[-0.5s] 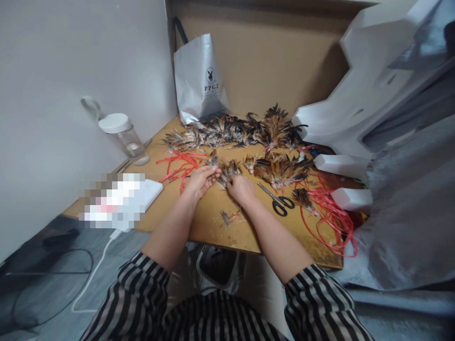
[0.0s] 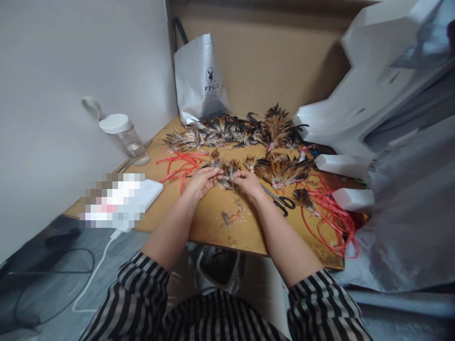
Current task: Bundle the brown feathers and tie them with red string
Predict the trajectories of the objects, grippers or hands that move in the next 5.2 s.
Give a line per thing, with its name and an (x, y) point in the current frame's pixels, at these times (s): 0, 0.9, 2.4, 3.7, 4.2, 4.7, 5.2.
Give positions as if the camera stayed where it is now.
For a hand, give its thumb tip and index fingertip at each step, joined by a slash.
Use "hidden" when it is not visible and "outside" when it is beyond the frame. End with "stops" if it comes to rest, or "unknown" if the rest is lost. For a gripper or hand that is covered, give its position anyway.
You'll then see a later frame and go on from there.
small bunch of brown feathers: (215, 161) (215, 160) (225, 168) stops
left hand: (219, 171)/(219, 170) (219, 171)/(217, 171) (230, 179)/(228, 181) stops

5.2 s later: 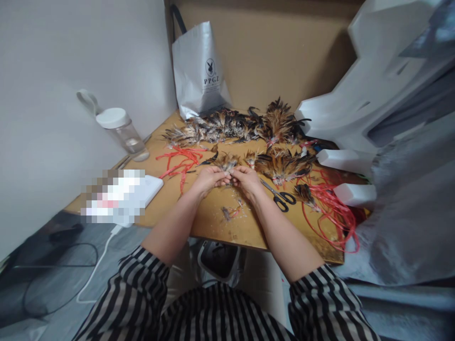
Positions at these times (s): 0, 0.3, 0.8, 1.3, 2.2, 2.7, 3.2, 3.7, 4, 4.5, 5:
right hand: (229, 170)/(233, 173) (230, 171)/(233, 173) (230, 171)/(234, 174) (228, 171)/(235, 177) (227, 175)/(226, 169) (227, 175)/(225, 170) (231, 169)/(232, 171) (231, 167)/(233, 171) (232, 166)/(234, 171) (233, 167)/(233, 167) (239, 168)/(239, 167)

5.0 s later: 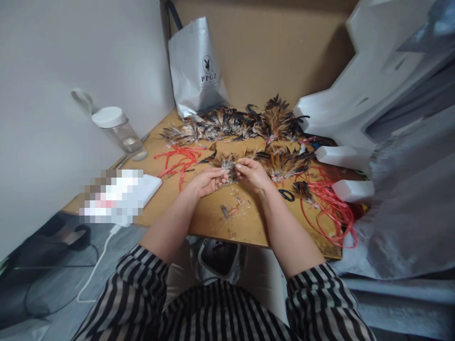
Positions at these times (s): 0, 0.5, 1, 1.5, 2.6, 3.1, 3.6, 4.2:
small bunch of brown feathers: (227, 165) (229, 166) (227, 165) (225, 160) (227, 164) (226, 163) (213, 154) (214, 156)
left hand: (224, 173)/(227, 172) (226, 176)/(231, 175) (225, 174)/(231, 173) (226, 171)/(229, 171) (229, 175)/(229, 176) (228, 173)/(229, 176) (218, 162)/(218, 163) (218, 163)/(219, 163)
right hand: (237, 166)/(238, 165) (238, 169)/(238, 168) (234, 167)/(235, 167) (232, 166)/(230, 171) (229, 168)/(233, 172) (229, 166)/(231, 169) (235, 180)/(234, 181) (231, 168)/(233, 170)

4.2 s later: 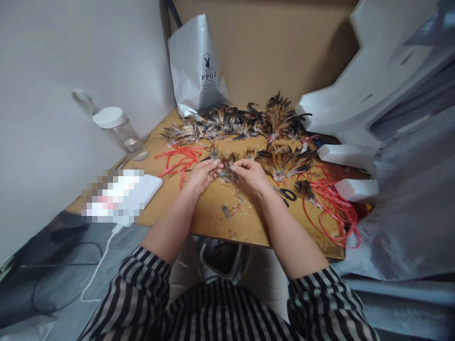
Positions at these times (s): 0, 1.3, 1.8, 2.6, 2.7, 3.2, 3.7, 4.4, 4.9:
small bunch of brown feathers: (215, 155) (225, 163) (227, 164) (227, 163) (224, 161) (214, 155) (217, 157) (225, 161) (226, 162)
left hand: (219, 163)/(219, 163) (226, 174)/(229, 171) (229, 175)/(230, 177) (230, 174)/(230, 178) (227, 170)/(228, 173) (219, 163)/(220, 165) (221, 166)/(223, 167) (227, 172)/(229, 171) (229, 173)/(230, 173)
right hand: (232, 168)/(233, 170) (231, 167)/(233, 168) (231, 165)/(234, 169) (229, 167)/(232, 170) (232, 165)/(233, 168) (232, 184)/(235, 185) (238, 177)/(238, 179) (230, 168)/(230, 170) (230, 167)/(233, 168)

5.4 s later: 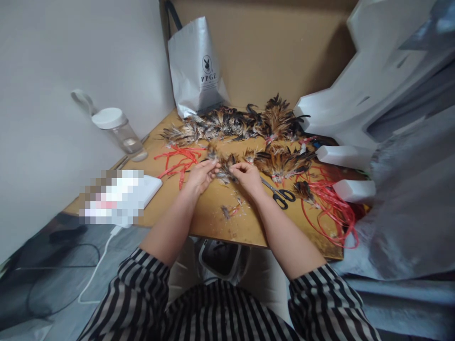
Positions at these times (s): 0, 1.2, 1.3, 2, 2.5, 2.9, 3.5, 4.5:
small bunch of brown feathers: (213, 154) (211, 154) (211, 154) (226, 164) (226, 163) (227, 164) (226, 163) (211, 155)
left hand: (218, 163)/(219, 163) (217, 163)/(217, 161) (217, 163)/(217, 162) (228, 173)/(228, 175) (229, 174)/(229, 177) (230, 174)/(229, 177) (230, 174)/(229, 178) (216, 161)/(217, 165)

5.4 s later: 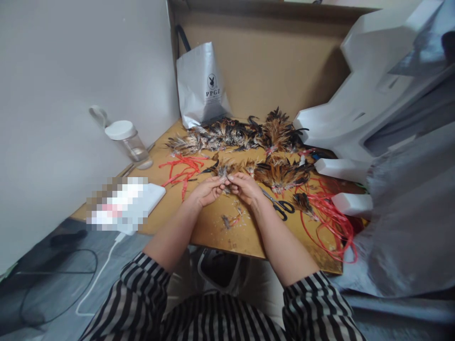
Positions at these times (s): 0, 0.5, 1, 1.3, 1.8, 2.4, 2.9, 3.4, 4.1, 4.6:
small bunch of brown feathers: (223, 172) (225, 173) (220, 169) (215, 166) (218, 168) (226, 172) (225, 171) (221, 169) (217, 166) (223, 170)
left hand: (226, 181)/(227, 179) (227, 182)/(229, 183) (223, 176)/(223, 177) (220, 173)/(220, 175) (222, 177)/(223, 177) (226, 180)/(228, 180) (227, 180)/(229, 180) (225, 177)/(226, 177) (222, 174)/(224, 173) (225, 180)/(226, 179)
right hand: (231, 177)/(232, 180) (229, 177)/(233, 179) (228, 178)/(229, 178) (229, 188)/(227, 189) (233, 177)/(233, 179) (234, 174)/(236, 175) (229, 175)/(229, 176) (230, 174)/(231, 179) (232, 174)/(233, 176) (232, 174)/(231, 171)

